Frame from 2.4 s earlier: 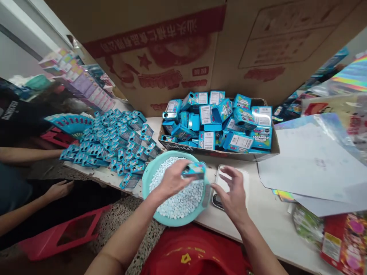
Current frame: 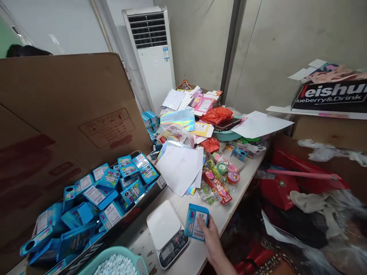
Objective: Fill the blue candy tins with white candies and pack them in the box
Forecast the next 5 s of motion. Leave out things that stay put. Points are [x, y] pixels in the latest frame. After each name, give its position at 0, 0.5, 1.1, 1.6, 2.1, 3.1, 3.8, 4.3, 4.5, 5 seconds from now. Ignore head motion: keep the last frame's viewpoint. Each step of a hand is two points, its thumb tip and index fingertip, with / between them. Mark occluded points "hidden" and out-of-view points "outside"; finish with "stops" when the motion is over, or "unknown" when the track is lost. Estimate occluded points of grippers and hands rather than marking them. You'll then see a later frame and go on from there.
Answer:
blue candy tin: [197, 222] [180, 177] [157, 233] [202, 231] [202, 223] outside outside outside outside outside
right hand: [199, 215]/[200, 213] [181, 179]/[183, 175] [154, 236]/[162, 225] [197, 229]/[201, 218] [196, 225]/[204, 213] outside outside outside outside outside

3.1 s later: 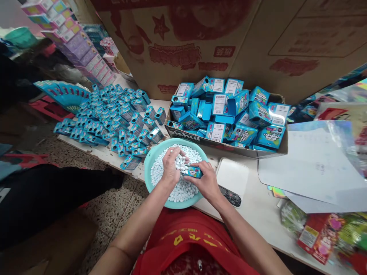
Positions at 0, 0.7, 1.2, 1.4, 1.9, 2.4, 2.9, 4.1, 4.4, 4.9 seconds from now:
blue candy tin: [193, 172] [192, 170] [191, 169] [191, 171] [192, 170] [199, 174] [196, 172] [190, 172] [188, 166] [191, 166]
left hand: [179, 148]/[178, 152] [181, 145]/[181, 153] [180, 145]/[182, 152] [179, 145]/[182, 152] [188, 147]/[188, 153] [185, 155]/[185, 153] [179, 159]/[177, 162] [184, 150]/[182, 154] [184, 147]/[183, 153] [179, 142]/[182, 151]
right hand: [184, 175]/[189, 167] [183, 172]/[189, 164] [183, 172]/[188, 163] [183, 172]/[189, 163] [184, 171]/[190, 163] [191, 180]/[198, 168] [189, 176]/[195, 167] [183, 174]/[187, 165] [181, 169]/[185, 162] [182, 170]/[187, 161]

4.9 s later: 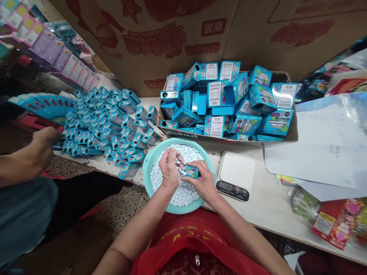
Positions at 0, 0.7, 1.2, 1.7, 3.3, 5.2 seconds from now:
blue candy tin: [190, 172] [236, 174] [247, 169] [277, 180] [271, 182] hidden
white digital scale: [235, 176] [235, 176] [238, 176] [266, 186] [255, 186] [255, 186]
left hand: [173, 148]/[178, 156] [191, 169]/[192, 165] [227, 155]/[222, 156] [258, 174]/[248, 164] [228, 178]/[229, 181] [137, 159]/[113, 168]
right hand: [182, 176]/[186, 165] [231, 178]/[238, 167] [256, 176]/[256, 166] [305, 203]/[296, 194] [272, 188]/[278, 181] [137, 148]/[136, 129]

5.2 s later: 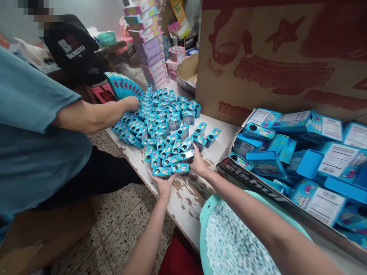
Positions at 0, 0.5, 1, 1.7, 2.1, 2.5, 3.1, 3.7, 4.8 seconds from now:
blue candy tin: [213, 137] [213, 137] [204, 128] hidden hidden hidden hidden hidden hidden
blue candy tin: hidden hidden hidden hidden [318, 161] outside outside outside outside
cluster of blue candy tins: [171, 159] [167, 148] stops
left hand: [175, 172]/[148, 168] [171, 161]/[146, 161] [190, 161]/[165, 161] [194, 167]/[177, 158] [263, 224]/[249, 201] [274, 246]/[264, 234] outside outside/[330, 268] outside
right hand: [183, 162]/[191, 140] [183, 150]/[187, 133] [202, 129]/[209, 127] [222, 141]/[226, 128] [314, 154]/[319, 147] outside outside outside outside

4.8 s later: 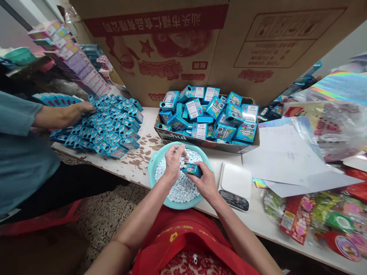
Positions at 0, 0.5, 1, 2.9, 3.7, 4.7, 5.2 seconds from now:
blue candy tin: [192, 170] [191, 169] [200, 167] hidden [190, 166] [245, 176] [245, 176]
blue candy tin: hidden hidden hidden hidden hidden [204, 117] [207, 185]
left hand: [184, 144]/[183, 151] [177, 140]/[180, 152] [191, 166]/[189, 163] [175, 149]/[174, 153] [184, 142]/[180, 146] [200, 118]/[202, 113] [185, 184]/[194, 180]
right hand: [188, 173]/[191, 166] [191, 171]/[194, 164] [198, 170]/[203, 163] unknown

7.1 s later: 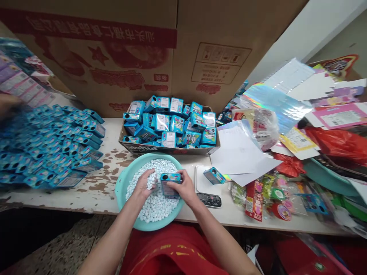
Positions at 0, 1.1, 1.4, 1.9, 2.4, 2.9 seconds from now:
blue candy tin: [171, 183] [162, 184] [161, 182] [161, 181] [170, 183] [173, 180]
right hand: [167, 183]/[174, 174] [157, 188]/[161, 178] [157, 185]/[160, 176] [158, 185]/[162, 176] [169, 187]/[173, 178] [171, 184]/[175, 176]

